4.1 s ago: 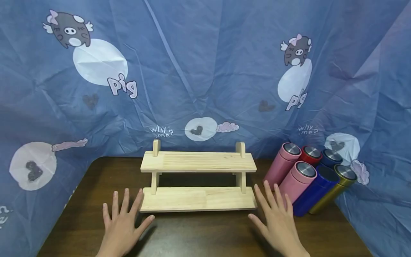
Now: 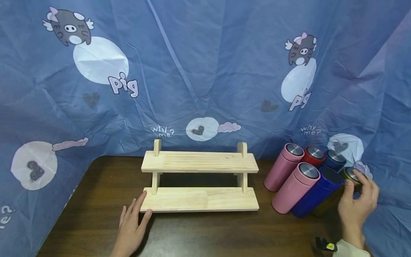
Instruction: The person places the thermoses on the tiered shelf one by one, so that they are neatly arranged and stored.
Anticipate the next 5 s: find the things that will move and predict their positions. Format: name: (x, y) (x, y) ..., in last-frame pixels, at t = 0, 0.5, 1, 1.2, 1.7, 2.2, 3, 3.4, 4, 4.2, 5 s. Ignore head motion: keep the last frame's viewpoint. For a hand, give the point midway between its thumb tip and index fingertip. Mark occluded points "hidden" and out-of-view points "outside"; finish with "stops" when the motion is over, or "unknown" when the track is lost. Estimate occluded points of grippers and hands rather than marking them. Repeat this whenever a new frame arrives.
gold thermos: (335, 195) (349, 193) (358, 192) (360, 194) (348, 197) (309, 192) (271, 185) (253, 177) (234, 168) (229, 163) (206, 149)
right hand: (343, 172) (364, 171) (376, 170) (380, 172) (367, 172) (321, 170) (276, 164) (258, 156) (238, 143) (234, 138) (206, 124)

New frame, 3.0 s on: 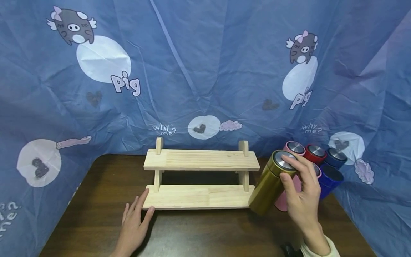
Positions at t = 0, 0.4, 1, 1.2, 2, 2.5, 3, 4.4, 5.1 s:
gold thermos: (272, 182) (254, 175) (235, 166) (230, 161) (208, 147) (194, 139) (184, 134) (174, 132) (174, 132)
right hand: (277, 161) (259, 153) (239, 141) (235, 136) (208, 122) (193, 114) (183, 111) (172, 109) (173, 107)

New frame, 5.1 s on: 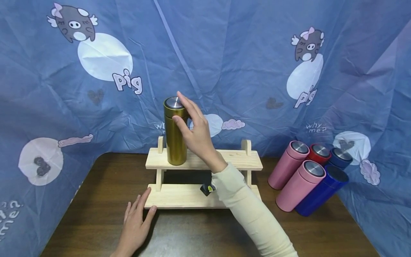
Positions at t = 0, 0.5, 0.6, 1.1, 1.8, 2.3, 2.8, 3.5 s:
right hand: (175, 106) (182, 109) (185, 110) (196, 122) (212, 146) (230, 155) (248, 158) (278, 152)

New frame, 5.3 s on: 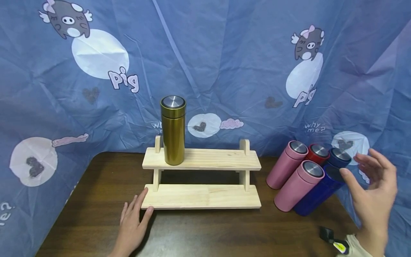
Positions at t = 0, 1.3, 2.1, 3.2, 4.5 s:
bright blue thermos with black top: (320, 191) (320, 191) (320, 191) (339, 189) (301, 187)
right hand: (347, 157) (322, 174) (321, 175) (344, 174) (305, 169)

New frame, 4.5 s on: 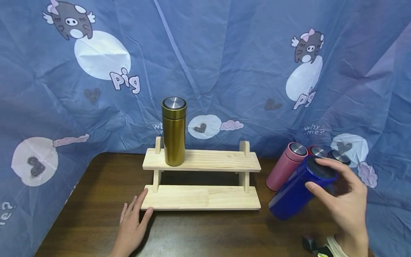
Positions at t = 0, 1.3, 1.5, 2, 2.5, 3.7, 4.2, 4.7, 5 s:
bright blue thermos with black top: (301, 188) (250, 159) (242, 153) (227, 143) (216, 136) (211, 134) stops
right hand: (305, 170) (251, 139) (242, 133) (224, 123) (214, 117) (210, 113) (210, 111) (211, 111) (215, 110)

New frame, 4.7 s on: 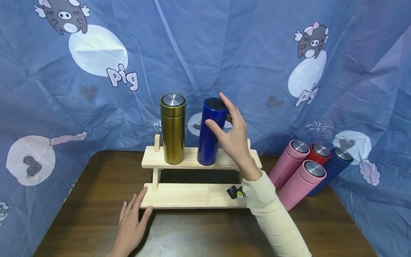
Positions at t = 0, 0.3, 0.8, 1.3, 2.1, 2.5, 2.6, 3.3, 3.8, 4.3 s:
right hand: (211, 108) (215, 108) (227, 113) (240, 129) (262, 156) (275, 163) (278, 164) (302, 167) (306, 165) (303, 168)

